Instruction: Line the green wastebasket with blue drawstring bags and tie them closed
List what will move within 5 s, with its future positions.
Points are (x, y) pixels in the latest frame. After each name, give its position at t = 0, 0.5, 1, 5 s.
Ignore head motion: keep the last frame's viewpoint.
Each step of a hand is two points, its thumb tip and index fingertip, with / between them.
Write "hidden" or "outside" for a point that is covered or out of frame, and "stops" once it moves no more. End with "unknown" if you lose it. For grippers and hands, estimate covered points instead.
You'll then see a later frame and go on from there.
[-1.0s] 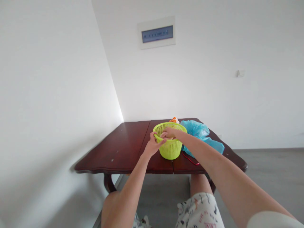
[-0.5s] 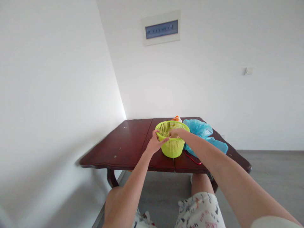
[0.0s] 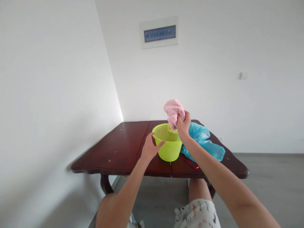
pink towel: (174, 112) (139, 137) (134, 148) (135, 150)
blue drawstring bag: (208, 151) (208, 151) (208, 151) (171, 207)
left hand: (163, 141)/(155, 134) (135, 143)/(148, 141) (137, 153)/(128, 149) (138, 189)/(142, 187)
right hand: (180, 114)/(179, 112) (144, 160)/(137, 150) (196, 165)/(193, 159) (203, 176)/(201, 180)

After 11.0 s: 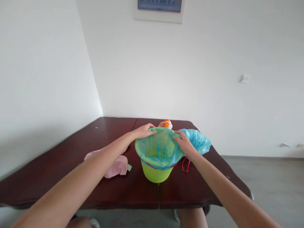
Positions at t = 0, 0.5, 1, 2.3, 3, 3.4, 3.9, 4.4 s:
crumpled orange and white plastic bag: (166, 124) (166, 124) (166, 124) (175, 108) (161, 151) stops
left hand: (157, 131)/(156, 129) (143, 165)/(146, 147) unknown
right hand: (173, 136)/(172, 133) (176, 164)/(187, 146) (182, 145)/(185, 135) (171, 107)/(174, 105) (154, 152)/(153, 154) (191, 162)/(191, 156) (174, 171)/(172, 168) (167, 180)/(164, 173)

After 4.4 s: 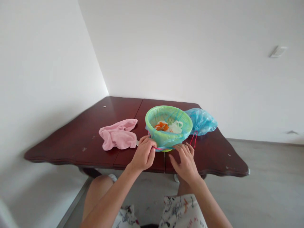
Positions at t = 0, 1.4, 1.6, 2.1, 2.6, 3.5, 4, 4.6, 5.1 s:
blue drawstring bag: (169, 131) (173, 120) (174, 122) (183, 145) (174, 163) (172, 169) (176, 164) (174, 150) (174, 151)
left hand: (153, 148)/(156, 150) (149, 100)/(148, 100) (155, 102)/(154, 101) (148, 159)/(142, 155) (132, 177)/(128, 171) (112, 195)/(128, 165) outside/(164, 222) (146, 204)/(145, 198) (156, 214)/(154, 207)
right hand: (173, 153)/(172, 148) (198, 98)/(203, 107) (211, 88)/(207, 103) (233, 159)/(235, 156) (220, 196)/(218, 193) (218, 205)/(216, 194) (174, 181)/(166, 174) (180, 164)/(179, 165) (172, 163)/(173, 164)

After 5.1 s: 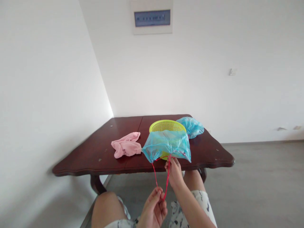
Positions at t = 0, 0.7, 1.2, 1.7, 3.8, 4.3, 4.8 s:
blue drawstring bag: (167, 144) (173, 144) (174, 143) (174, 143) (167, 146) (165, 145) (169, 144)
left hand: (160, 188)/(158, 189) (151, 179)/(153, 177) (128, 125)/(130, 129) (145, 131)/(132, 113) unknown
right hand: (168, 155)/(170, 158) (197, 168)/(197, 171) (219, 151)/(215, 150) (209, 150)/(208, 141) (189, 169)/(179, 155) (186, 175)/(193, 172) (194, 156)/(199, 171)

